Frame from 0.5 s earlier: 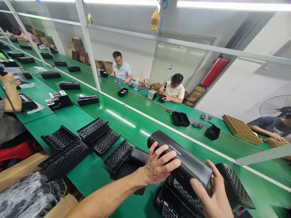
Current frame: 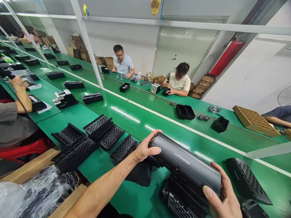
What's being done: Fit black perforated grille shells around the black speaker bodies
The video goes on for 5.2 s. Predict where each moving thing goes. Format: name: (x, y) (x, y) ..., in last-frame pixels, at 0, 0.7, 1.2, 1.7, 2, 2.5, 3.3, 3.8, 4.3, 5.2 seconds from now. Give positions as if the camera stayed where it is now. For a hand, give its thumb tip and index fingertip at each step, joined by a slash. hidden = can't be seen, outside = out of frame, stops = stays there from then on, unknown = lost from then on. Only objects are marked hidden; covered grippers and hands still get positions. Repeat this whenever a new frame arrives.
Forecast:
black speaker with perforated grille: (186, 166) (182, 163) (180, 153) (186, 143) (196, 148) stops
black perforated grille shell: (180, 203) (180, 203) (180, 203) (180, 203) (180, 203) (180, 203) (188, 211) (196, 214) (192, 210) (193, 207)
black mesh cloth sheet: (140, 174) (140, 174) (140, 174) (139, 168) (140, 168) (153, 181) (187, 209) (194, 213) (192, 209) (193, 206)
left hand: (159, 150)/(161, 131) (166, 145)/(165, 143) (168, 141)/(165, 134) (146, 178)/(143, 184) (145, 180)/(143, 185) (150, 190)/(148, 195) (169, 195)/(165, 199) (170, 194)/(166, 191) (168, 190)/(162, 186) (169, 187)/(164, 182)
right hand: (205, 180)/(211, 165) (201, 160)/(197, 156) (193, 156)/(191, 153) (187, 148)/(192, 150) (197, 152)/(200, 152) (157, 181)/(157, 189) outside outside (206, 216)/(203, 215) outside/(209, 211)

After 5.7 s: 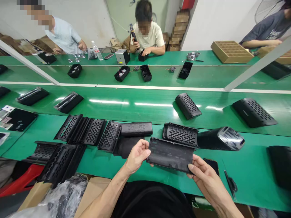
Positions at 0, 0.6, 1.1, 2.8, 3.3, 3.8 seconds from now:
black speaker body: (221, 139) (221, 139) (221, 139) (243, 142) hidden hidden
black perforated grille shell: (171, 155) (171, 155) (170, 155) (158, 146) (152, 151) (151, 154)
black mesh cloth sheet: (171, 155) (171, 155) (170, 155) (157, 147) (153, 151) (153, 153)
left hand: (151, 151)/(149, 148) (152, 146)/(149, 146) (152, 143)/(149, 144) (140, 141)/(159, 144) (133, 142)/(161, 138) (138, 152)/(161, 140)
right hand: (190, 162)/(186, 154) (188, 160)/(185, 157) (188, 160)/(184, 157) (237, 141)/(237, 136) unknown

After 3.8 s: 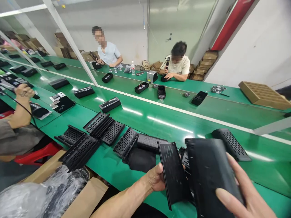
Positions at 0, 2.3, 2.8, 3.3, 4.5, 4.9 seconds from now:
black speaker body: hidden (199, 148) (189, 162) (192, 167) (199, 190) (197, 188)
black perforated grille shell: (174, 173) (190, 170) (187, 173) (188, 177) (197, 189) (196, 188)
left hand: (162, 166)/(182, 162) (170, 146)/(184, 145) (168, 160)/(162, 132) (168, 157)/(169, 139) (175, 170)/(173, 149) (176, 168)/(172, 149)

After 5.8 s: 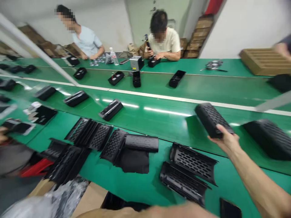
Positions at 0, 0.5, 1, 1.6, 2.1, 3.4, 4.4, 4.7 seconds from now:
black speaker body: (213, 120) (218, 133) stops
black perforated grille shell: (214, 118) (220, 132) stops
black perforated grille shell: (183, 183) (183, 183) (183, 183) (183, 183) (186, 184) (183, 196) (182, 199) (181, 198)
black mesh cloth sheet: (134, 161) (134, 161) (135, 161) (152, 181) (186, 187) (183, 200) (183, 203) (181, 202)

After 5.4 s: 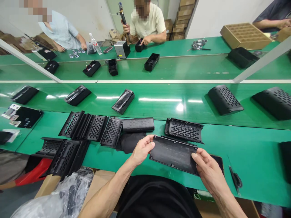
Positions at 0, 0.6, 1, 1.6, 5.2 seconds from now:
black perforated grille shell: (174, 155) (176, 154) (177, 156) (176, 155) (142, 151)
left hand: (156, 143)/(158, 138) (154, 144)/(156, 135) (154, 148)/(155, 135) (154, 149)/(155, 135) (133, 134)/(146, 116)
right hand: (193, 152)/(194, 152) (198, 151)/(199, 151) (202, 153)/(203, 152) (200, 153)/(201, 152) unknown

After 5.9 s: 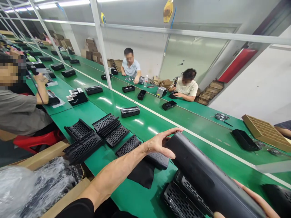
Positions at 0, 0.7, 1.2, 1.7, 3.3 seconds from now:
black perforated grille shell: hidden hidden (185, 195) (187, 189) (216, 159)
black speaker body: (210, 179) (186, 172) (190, 181) (187, 188) (214, 159)
left hand: (175, 158)/(183, 131) (179, 181)/(173, 144) (171, 173)/(170, 147) (172, 161)/(170, 154) (148, 184)/(146, 187)

